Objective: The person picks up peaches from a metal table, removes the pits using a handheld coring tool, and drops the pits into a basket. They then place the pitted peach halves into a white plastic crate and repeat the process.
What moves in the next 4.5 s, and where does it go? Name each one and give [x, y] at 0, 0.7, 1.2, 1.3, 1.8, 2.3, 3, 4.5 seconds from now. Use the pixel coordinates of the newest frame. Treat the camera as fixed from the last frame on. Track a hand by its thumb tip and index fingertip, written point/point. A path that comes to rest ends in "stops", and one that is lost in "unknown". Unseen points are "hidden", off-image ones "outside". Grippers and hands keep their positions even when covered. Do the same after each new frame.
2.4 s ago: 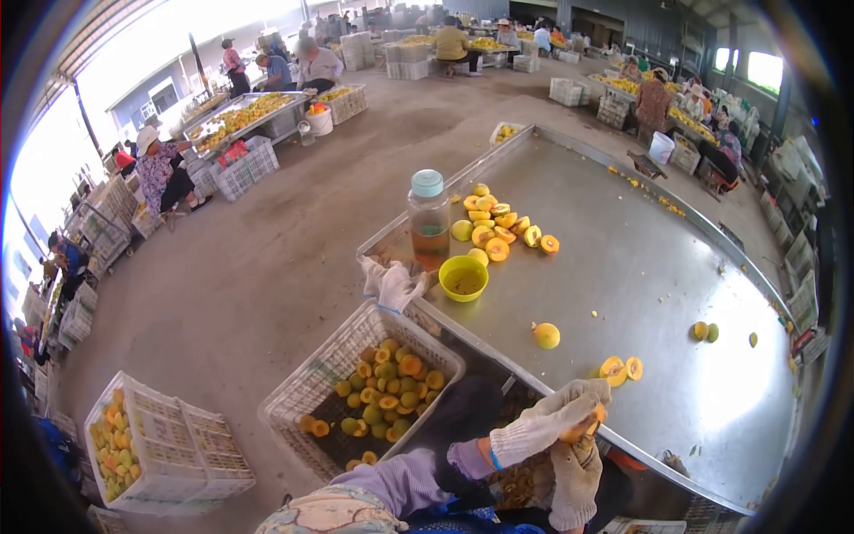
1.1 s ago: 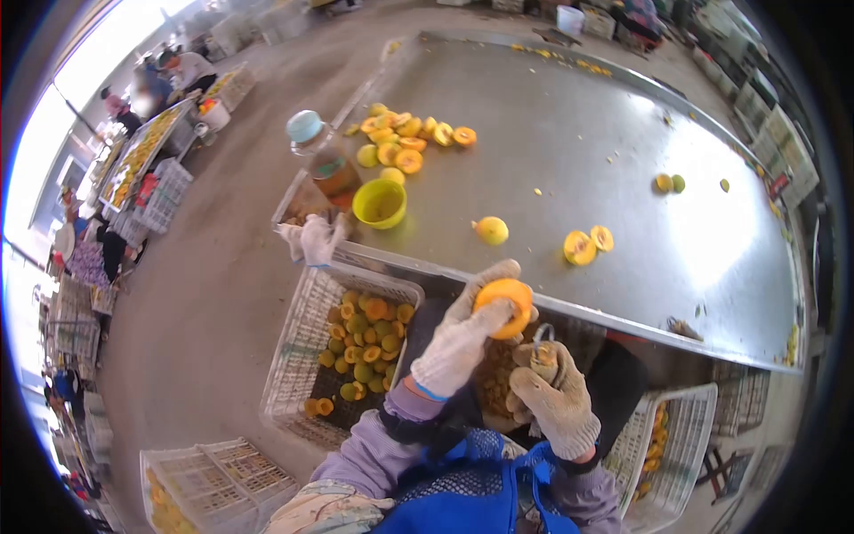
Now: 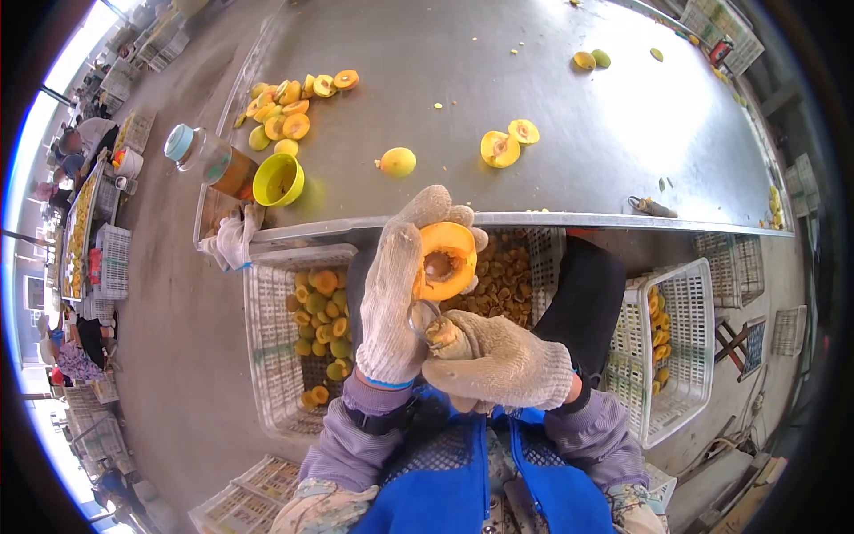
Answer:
metal loop coring tool: [438, 330] [463, 295] hidden hidden hidden hidden [494, 315] [490, 370]
orange peach half: [444, 260] [464, 252] [477, 252] [481, 252] hidden hidden hidden [498, 289]
left hand: [394, 230]/[436, 197] [438, 262]/[443, 212] [489, 278]/[499, 226] [495, 287]/[516, 240] [511, 264]/[505, 217] [499, 277]/[500, 253] [509, 265]/[511, 234] [457, 233]/[519, 232]
right hand: [433, 368]/[434, 357] [438, 324]/[445, 315] [461, 333]/[462, 338] [472, 334]/[474, 345] [483, 334]/[470, 314] [470, 388]/[458, 360] [473, 356]/[468, 365] [488, 422]/[462, 415]

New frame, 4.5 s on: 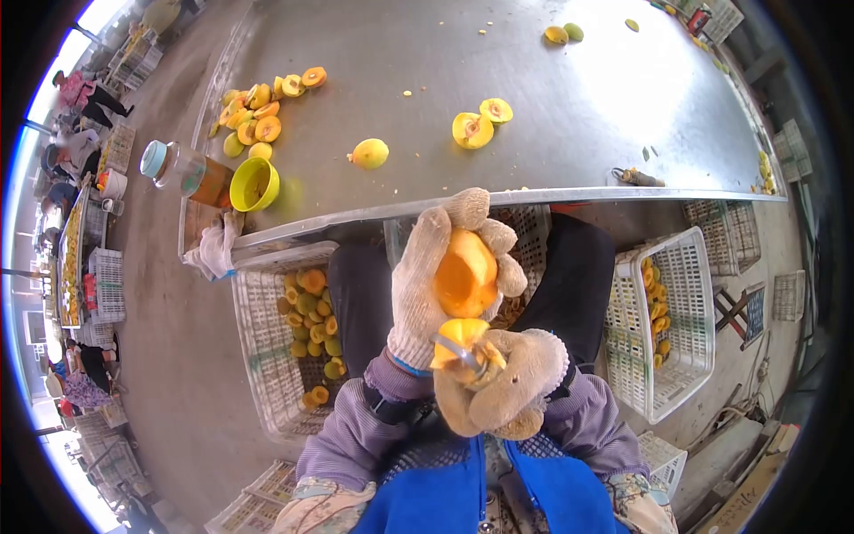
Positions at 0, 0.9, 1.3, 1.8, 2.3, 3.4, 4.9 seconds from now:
metal loop coring tool: [467, 360] [443, 277] [475, 241] [455, 237] [472, 295] hidden [527, 227]
yellow peach half: [370, 154] [370, 154] [398, 155] [446, 211] [480, 233] hidden hidden
yellow peach half: [495, 111] [495, 111] [495, 111] [495, 111] [495, 111] [495, 111] [486, 198]
left hand: [416, 218]/[483, 211] [352, 194]/[344, 171] [383, 130]/[402, 132] [421, 169]/[462, 171] [468, 214]/[478, 201] [367, 230]/[361, 206] [493, 213]/[482, 157]
right hand: [468, 416]/[442, 408] [429, 314]/[441, 314] [455, 270]/[459, 274] [440, 261]/[449, 259] [459, 334]/[450, 331] [357, 459]/[294, 301] [499, 242]/[498, 227]

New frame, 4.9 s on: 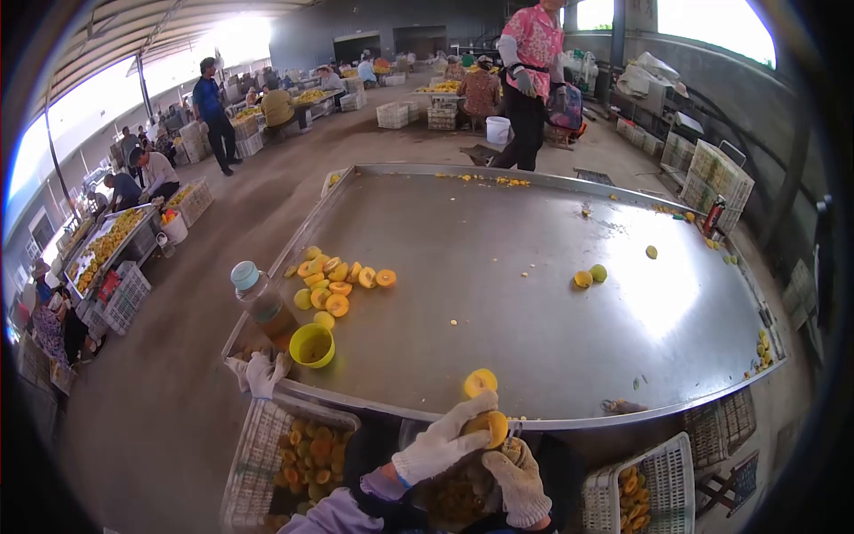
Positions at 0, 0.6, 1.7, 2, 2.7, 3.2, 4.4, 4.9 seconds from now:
metal loop coring tool: [511, 449] hidden [453, 462] [454, 473] [470, 498] [450, 497] [496, 446] [490, 462]
yellow peach half: [488, 429] [450, 459] [439, 448] [453, 457] [445, 452] [440, 449] hidden hidden
large yellow peach half: [480, 384] [480, 384] [480, 384] [480, 384] [480, 384] [480, 384] [488, 433] [484, 441]
left hand: [490, 438]/[494, 400] [455, 467]/[475, 439] [412, 428]/[438, 414] [431, 453]/[445, 427] [481, 461]/[490, 441] [429, 413]/[452, 418] [485, 405]/[496, 400] [477, 413]/[487, 408]
right hand: [489, 455]/[491, 446] [456, 477]/[464, 453] [437, 484]/[455, 475] [436, 493]/[438, 487] [456, 516]/[444, 525] [444, 529]/[440, 533] [480, 464]/[491, 456] [471, 476]/[477, 474]

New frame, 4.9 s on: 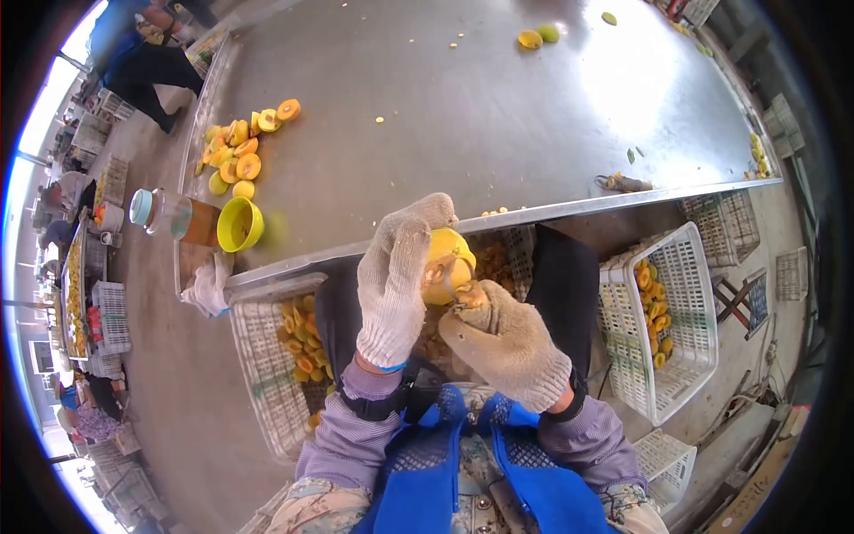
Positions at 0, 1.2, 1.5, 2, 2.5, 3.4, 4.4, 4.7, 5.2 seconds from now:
metal loop coring tool: [467, 294] [466, 297] [473, 305] [489, 326] [480, 344] [484, 327] [475, 336] [483, 351] [446, 305]
large yellow peach half: [447, 264] [456, 273] [464, 273] [492, 296] [457, 300] [479, 278] [489, 299] [450, 282] hidden
left hand: [412, 225]/[434, 211] [431, 253]/[432, 227] [442, 253]/[444, 228] [487, 258]/[494, 239] [486, 295]/[480, 250] [504, 263]/[495, 230] [443, 252]/[489, 240] [399, 224]/[464, 227] [271, 299]/[261, 284]
right hand: [444, 324]/[456, 315] [449, 335]/[462, 324] [453, 335]/[453, 330] [474, 368]/[486, 384] [472, 384]/[458, 385] [472, 372]/[461, 380] [478, 386]/[464, 405] [486, 416]/[467, 408] [439, 342]/[449, 346]

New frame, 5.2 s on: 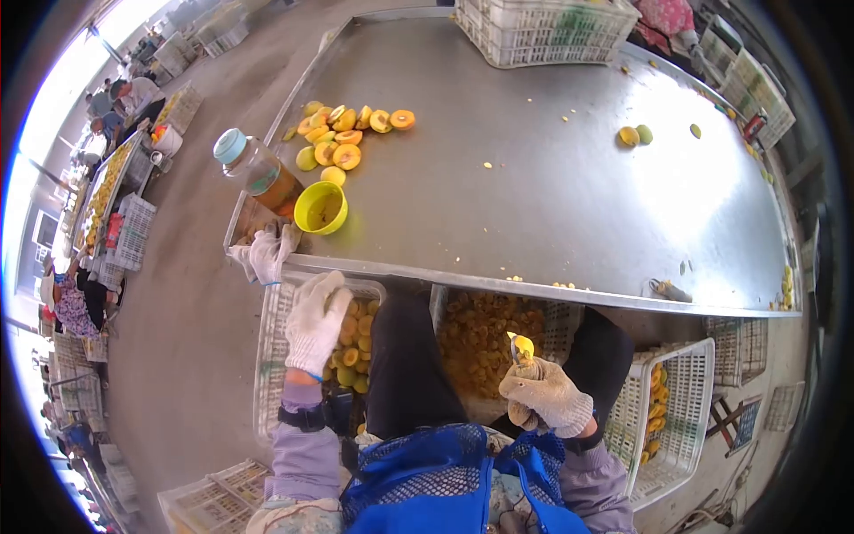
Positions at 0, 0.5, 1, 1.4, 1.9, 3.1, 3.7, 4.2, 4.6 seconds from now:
metal loop coring tool: [522, 355] [549, 276] [546, 269] [545, 269] [541, 267] [538, 269] [541, 271] [514, 312] [500, 334]
golden peach half: hidden hidden hidden hidden hidden [413, 200] [412, 212] [421, 207] [491, 284]
yellow-green peach half: hidden hidden hidden [404, 223] [395, 247] [395, 247] [420, 247] stops
yellow peach half: hidden hidden hidden hidden hidden [426, 235] [447, 204] stops
orange peach half: hidden hidden hidden hidden hidden [454, 199] [502, 203] stops
large orange peach half: hidden hidden hidden [490, 211] [497, 240] [497, 240] [530, 226] stops
orange peach half: hidden hidden hidden [444, 184] [448, 192] [476, 235] [515, 239] stops
orange peach half: hidden hidden hidden [385, 246] [395, 271] [395, 271] [464, 261] stops
orange peach half: hidden hidden hidden [412, 208] [423, 212] [471, 273] [491, 263] stops
left hand: [343, 293]/[336, 276] [362, 146]/[349, 133] [355, 139]/[329, 133] [414, 161]/[409, 156] [380, 110]/[373, 111] [390, 183]/[359, 159] [429, 228]/[396, 191] [433, 217]/[413, 191] [493, 300]/[485, 248]
right hand: [507, 385]/[511, 391] [526, 292]/[530, 299] [523, 284]/[527, 285] [525, 287]/[529, 288] [522, 277]/[526, 286] [523, 285]/[529, 291] [524, 285]/[527, 293] [500, 336]/[508, 337] [485, 360]/[496, 351]

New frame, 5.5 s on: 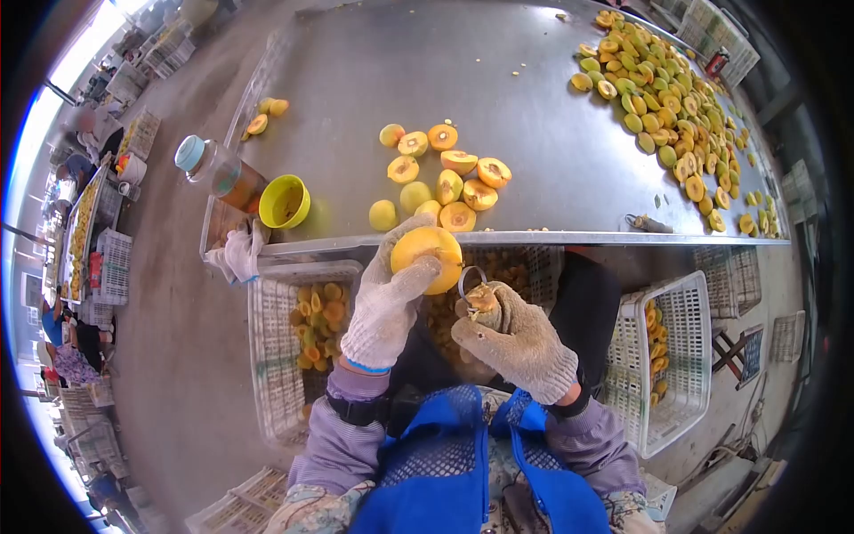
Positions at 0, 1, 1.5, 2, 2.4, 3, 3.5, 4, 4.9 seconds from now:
metal loop coring tool: [479, 295] [473, 314] [498, 334] [508, 333] [499, 330] [495, 318] [477, 302] [485, 284] [475, 301]
golden peach half: [427, 259] [470, 286] [484, 295] [499, 303] [506, 294] hidden hidden hidden hidden
yellow-green peach half: [383, 215] [383, 215] [383, 215] [383, 215] [383, 215] [383, 215] [398, 200] [446, 236] [475, 271]
left hand: [432, 258]/[425, 221] [449, 254]/[475, 246] [515, 280]/[516, 248] [498, 274]/[510, 264] [508, 256]/[517, 254] [343, 264]/[336, 253] [398, 186]/[399, 183] [422, 210]/[443, 194] [442, 234]/[479, 218]
right hand: [458, 331]/[466, 314] [452, 352]/[456, 348] [482, 360]/[476, 381] [514, 368]/[494, 393] [496, 360]/[478, 381] [488, 355]/[488, 362] [469, 328]/[473, 330] [468, 311]/[482, 297] [457, 328]/[455, 328]

